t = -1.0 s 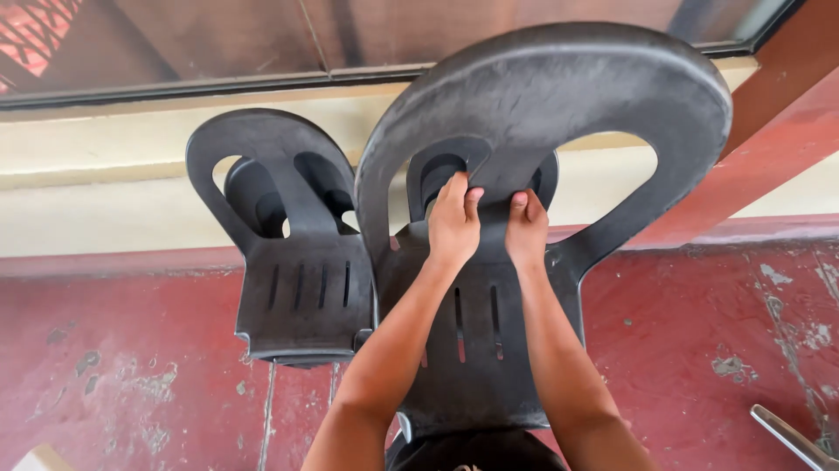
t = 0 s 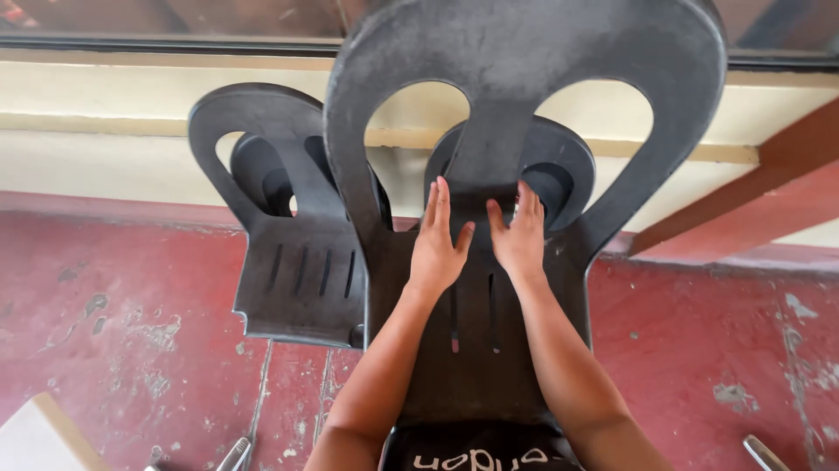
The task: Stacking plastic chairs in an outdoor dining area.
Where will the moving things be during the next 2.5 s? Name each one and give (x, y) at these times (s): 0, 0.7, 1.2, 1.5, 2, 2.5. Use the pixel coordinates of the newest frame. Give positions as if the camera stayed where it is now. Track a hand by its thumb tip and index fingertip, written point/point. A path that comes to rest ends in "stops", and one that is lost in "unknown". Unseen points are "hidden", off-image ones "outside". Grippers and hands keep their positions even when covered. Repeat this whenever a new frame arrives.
black plastic chair: (480, 242) (460, 243) (460, 253) (459, 250) (489, 265) (508, 302)
left hand: (471, 226)/(441, 176) (386, 290)/(356, 290) (374, 281)/(367, 290) (369, 284)/(366, 296) (370, 304)/(364, 309) (392, 336)/(386, 340)
right hand: (489, 205)/(516, 184) (427, 237)/(430, 227) (510, 276)/(515, 276) (533, 276)/(557, 286) (596, 305)/(598, 302) (618, 360)/(621, 345)

